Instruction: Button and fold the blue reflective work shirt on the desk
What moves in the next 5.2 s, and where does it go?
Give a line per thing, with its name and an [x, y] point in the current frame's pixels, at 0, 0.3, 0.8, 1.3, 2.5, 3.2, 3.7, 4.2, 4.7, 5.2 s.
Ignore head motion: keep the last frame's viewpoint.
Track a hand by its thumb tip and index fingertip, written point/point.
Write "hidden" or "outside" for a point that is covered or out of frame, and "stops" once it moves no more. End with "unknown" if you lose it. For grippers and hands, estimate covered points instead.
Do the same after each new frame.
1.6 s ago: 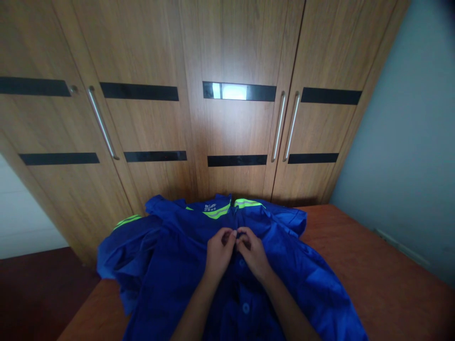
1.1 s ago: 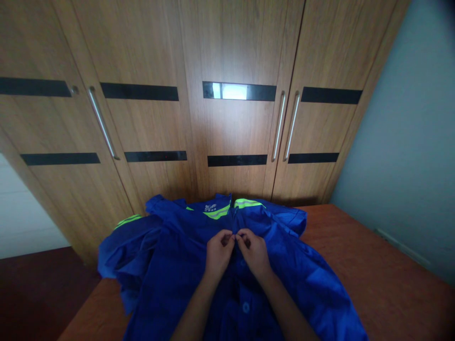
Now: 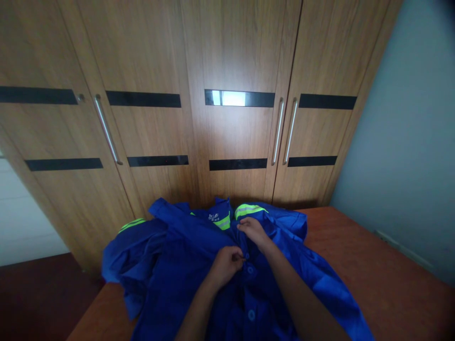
left hand: [245, 263]/[244, 265] [243, 263]/[244, 265] [238, 226]/[237, 224] [232, 218]/[230, 222] [238, 231]/[240, 232] [237, 230]/[239, 231] [238, 230]/[239, 232] [242, 226]/[243, 227] [241, 226]/[244, 226] [241, 230]/[245, 233]
right hand: [238, 223]/[240, 224] [253, 224]/[254, 225] [258, 233]/[259, 229] [264, 230]/[264, 231] [262, 232]/[260, 230] [248, 238]/[248, 230] [257, 235]/[255, 236] [255, 225]/[251, 221] [250, 229]/[247, 223] [252, 233]/[247, 228]

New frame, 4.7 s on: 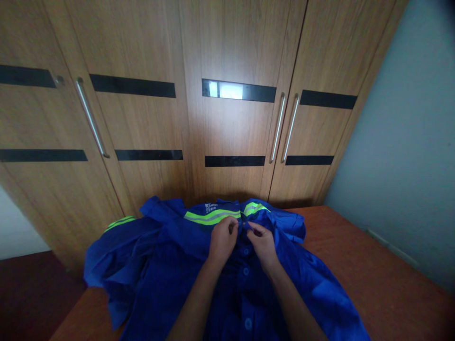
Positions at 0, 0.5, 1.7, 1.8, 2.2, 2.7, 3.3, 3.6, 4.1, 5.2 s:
left hand: [236, 226]/[240, 226] [237, 230]/[241, 233] [236, 232]/[238, 229] [236, 233]/[238, 230] [236, 235]/[241, 232] [235, 241]/[240, 239] [231, 252]/[237, 251] [233, 252]/[239, 251] [242, 214]/[239, 211] [237, 217]/[236, 215]
right hand: [246, 229]/[243, 223] [248, 233]/[243, 228] [246, 232]/[241, 232] [245, 232]/[242, 234] [246, 233]/[242, 235] [247, 230]/[245, 234] [249, 212]/[247, 217] [257, 219]/[254, 222] [260, 223]/[260, 221] [246, 226]/[244, 216]

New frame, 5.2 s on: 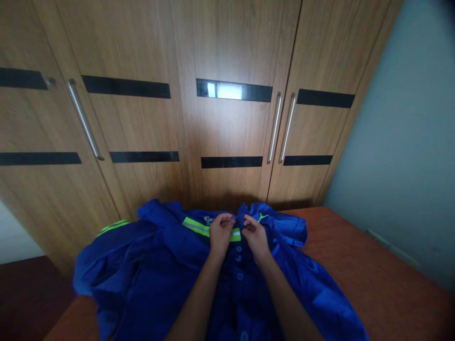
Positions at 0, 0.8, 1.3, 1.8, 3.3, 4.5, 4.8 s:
left hand: [234, 220]/[233, 218] [234, 221]/[238, 220] [234, 222]/[238, 221] [238, 219]/[237, 215] [237, 225]/[241, 221] [237, 233]/[237, 240] [232, 209]/[230, 209]
right hand: [243, 229]/[241, 219] [246, 234]/[241, 220] [248, 236]/[239, 219] [240, 236]/[236, 217] [246, 223]/[243, 226] [249, 204]/[251, 201] [266, 215]/[262, 204]

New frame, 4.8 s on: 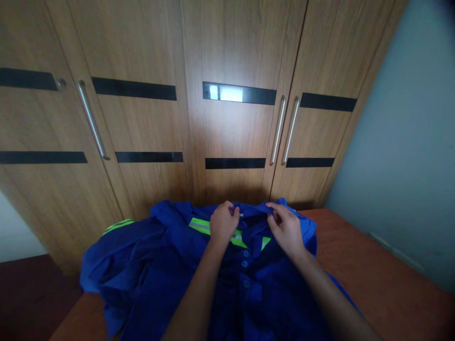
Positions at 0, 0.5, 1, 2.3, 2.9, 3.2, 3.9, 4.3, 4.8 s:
blue reflective work shirt: [244, 288] [245, 290] [245, 278] [245, 292] [253, 297] [253, 299] [251, 294] [248, 290] [245, 283]
left hand: [237, 209]/[234, 210] [234, 208]/[230, 206] [222, 179]/[225, 173] [214, 260]/[217, 259] [188, 323]/[192, 299] [191, 334]/[195, 305] [189, 337]/[194, 307] [187, 340]/[194, 308] [185, 340]/[193, 309]
right hand: [271, 215]/[266, 205] [280, 229]/[273, 216] [275, 191]/[270, 184] [270, 277]/[263, 258] [291, 264]/[285, 251] [262, 281]/[254, 261] [240, 227]/[239, 217] [232, 231]/[233, 221] [232, 212]/[236, 208]

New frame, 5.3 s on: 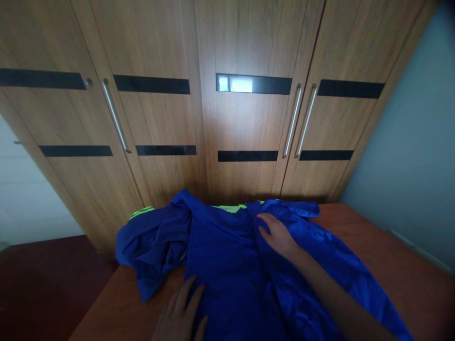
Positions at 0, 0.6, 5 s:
blue reflective work shirt: [261, 273] [267, 286] [261, 265]
left hand: [200, 313]/[203, 286] [198, 329]/[209, 298] [191, 204]/[185, 210]
right hand: [260, 229]/[253, 219] [285, 289]/[279, 270] unknown

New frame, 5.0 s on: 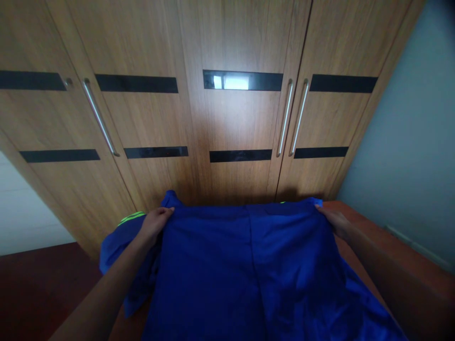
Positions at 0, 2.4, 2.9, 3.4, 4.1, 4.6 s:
blue reflective work shirt: [255, 270] hidden hidden [261, 289] [257, 274] [258, 276]

